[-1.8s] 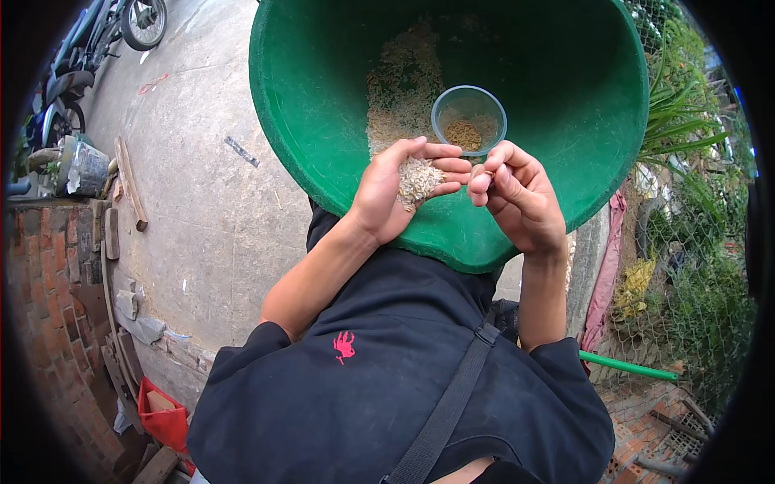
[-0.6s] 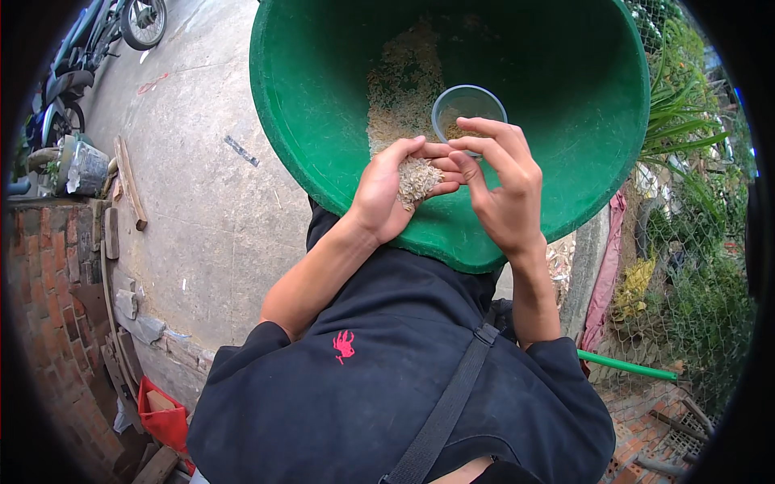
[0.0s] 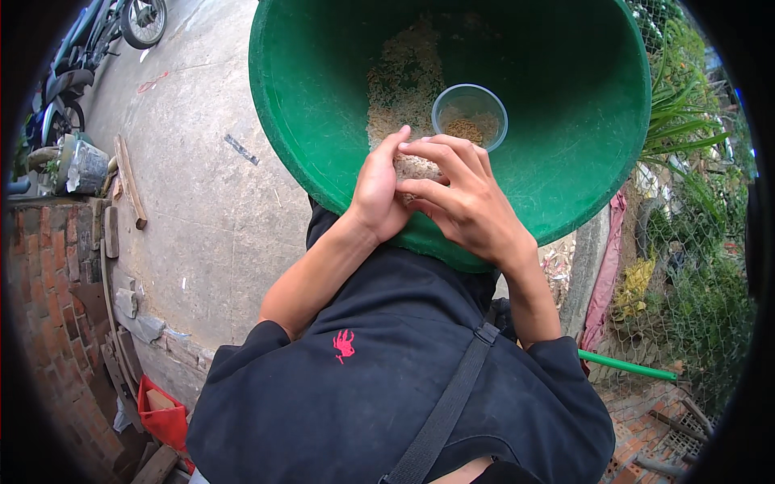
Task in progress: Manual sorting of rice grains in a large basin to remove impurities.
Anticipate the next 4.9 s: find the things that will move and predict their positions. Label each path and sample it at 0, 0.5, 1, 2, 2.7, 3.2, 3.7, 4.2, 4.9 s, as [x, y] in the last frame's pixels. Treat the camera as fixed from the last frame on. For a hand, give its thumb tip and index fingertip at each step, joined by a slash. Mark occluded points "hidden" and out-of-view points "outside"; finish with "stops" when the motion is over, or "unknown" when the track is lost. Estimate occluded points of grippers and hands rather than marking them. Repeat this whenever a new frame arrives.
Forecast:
left hand: [401, 129]/[432, 134] [399, 128]/[424, 137] [405, 128]/[425, 136] [411, 133]/[433, 137] [412, 132]/[448, 137] [409, 130]/[452, 149] [412, 131]/[454, 151] [418, 134]/[456, 151] [397, 127]/[441, 138]
right hand: [422, 206]/[405, 188] [420, 204]/[413, 188] [419, 203]/[414, 189] [432, 188]/[433, 176] [449, 166]/[453, 163] [488, 128]/[497, 133] [483, 137]/[478, 140] [504, 126]/[501, 121] [437, 193]/[433, 181]

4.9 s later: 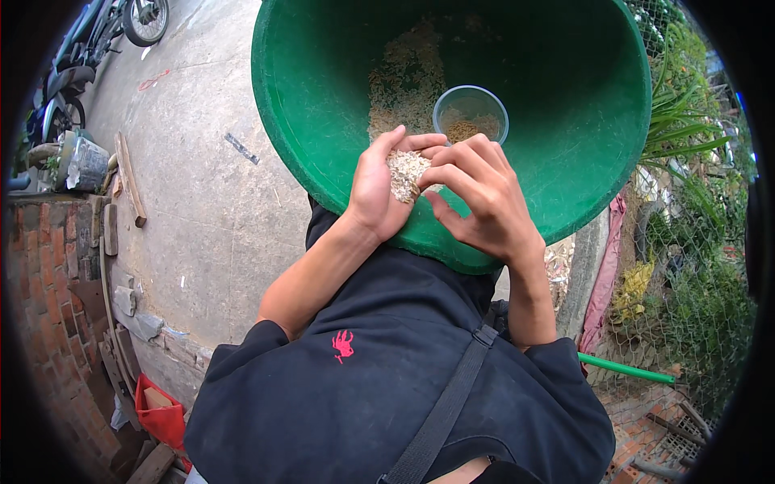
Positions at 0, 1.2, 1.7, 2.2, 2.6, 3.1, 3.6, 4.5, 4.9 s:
right hand: [436, 194]/[433, 182] [417, 203]/[416, 189] [416, 203]/[415, 190] [417, 205]/[421, 190] [431, 196]/[435, 183] [496, 130]/[501, 127] [499, 125]/[504, 128] [430, 197]/[422, 188] [425, 194]/[422, 185]

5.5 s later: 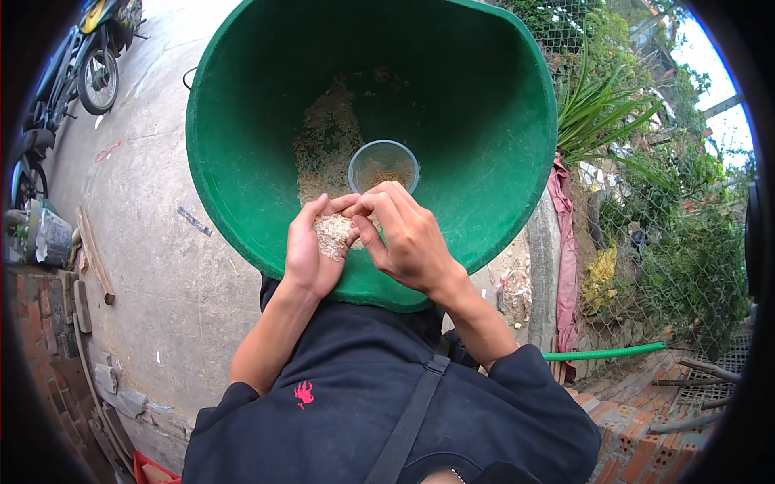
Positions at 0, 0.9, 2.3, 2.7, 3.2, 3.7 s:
right hand: [357, 222]/[360, 213] [356, 245]/[347, 236] [361, 245]/[345, 230] [359, 242]/[358, 232] [368, 225]/[369, 218] [363, 230]/[353, 213]

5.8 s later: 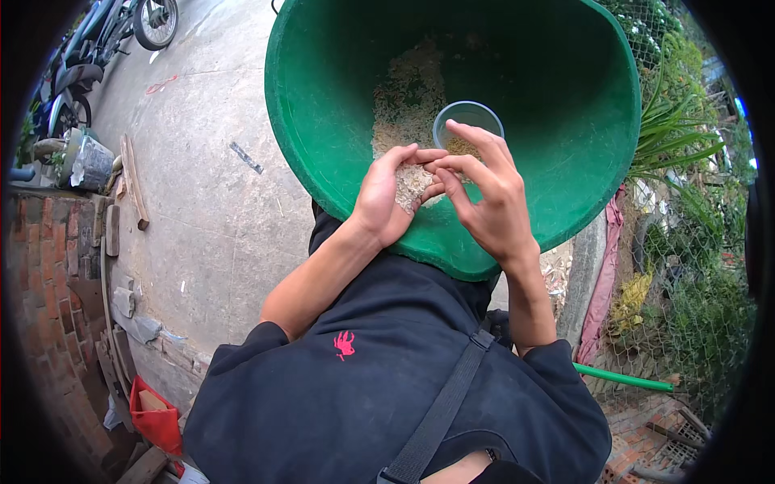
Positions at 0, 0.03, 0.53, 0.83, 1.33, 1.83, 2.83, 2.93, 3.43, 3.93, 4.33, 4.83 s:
left hand: [408, 146]/[443, 153] [406, 145]/[441, 151] [405, 142]/[444, 143] [406, 146]/[444, 149] [408, 144]/[447, 150] [413, 146]/[451, 156] [408, 148]/[421, 151] [407, 148]/[422, 151] [412, 145]/[447, 153] [407, 147]/[430, 151] [413, 144]/[447, 152] [412, 145]/[446, 153]
right hand: [451, 171]/[452, 160] [445, 177]/[447, 166] [440, 185]/[445, 176] [439, 183]/[442, 172] [443, 175]/[443, 169] [487, 147]/[491, 137] [431, 198]/[430, 189] [431, 193]/[430, 185] [463, 163]/[460, 148] [434, 198]/[432, 188] [473, 153]/[475, 147] [453, 168]/[451, 156]

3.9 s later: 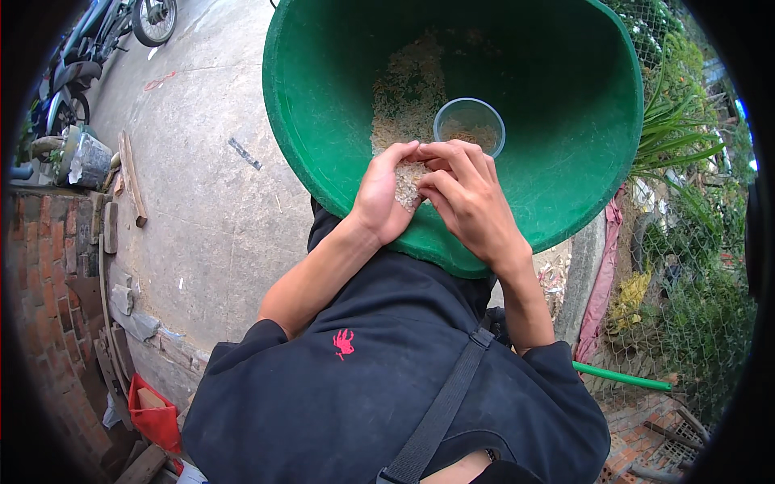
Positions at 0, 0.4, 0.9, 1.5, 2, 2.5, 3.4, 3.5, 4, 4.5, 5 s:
left hand: [406, 144]/[429, 147] [412, 140]/[447, 149] [411, 141]/[445, 149] [408, 144]/[445, 150] [415, 141]/[453, 155] [409, 143]/[448, 152] [402, 142]/[434, 145] [406, 143]/[436, 149] [399, 144]/[434, 148] [411, 139]/[452, 150] [406, 144]/[431, 147]
right hand: [433, 195]/[432, 185] [473, 149]/[475, 144] [453, 164]/[450, 153] [435, 181]/[435, 173] [470, 156]/[466, 139] [443, 179]/[439, 166] [427, 204]/[424, 192] [424, 210]/[420, 199] [424, 202]/[424, 192] [461, 161]/[458, 149] [422, 206]/[408, 189]

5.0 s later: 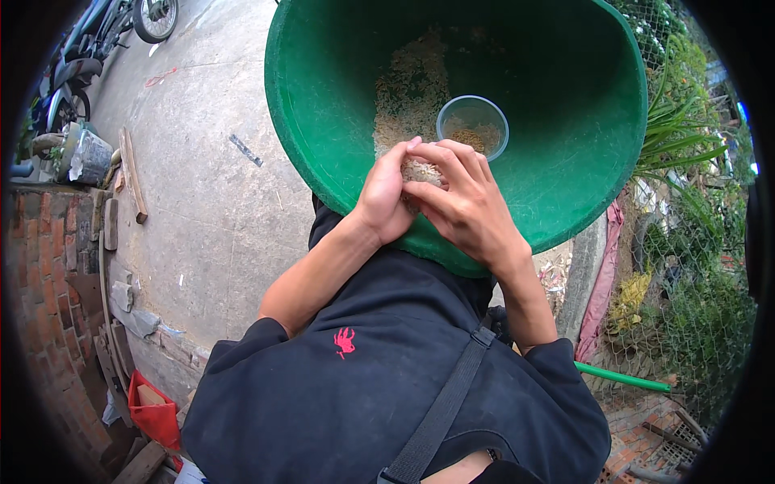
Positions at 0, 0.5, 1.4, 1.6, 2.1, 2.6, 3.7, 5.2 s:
handful of rice grains: [419, 173] [417, 173] [412, 184] [417, 174] [416, 172] [402, 176] [410, 183] [413, 179]
left hand: [409, 142]/[434, 145] [404, 141]/[429, 143] [410, 141]/[444, 147] [412, 141]/[434, 141] [404, 143]/[428, 142] [399, 141]/[417, 145] [409, 141]/[446, 156] [406, 137]/[440, 147]
right hand: [425, 204]/[411, 187] [422, 204]/[418, 190] [434, 188]/[428, 171] [425, 205]/[420, 191] [419, 207]/[413, 193] [412, 203]/[416, 192] [482, 138]/[493, 119] [436, 179]/[439, 155]

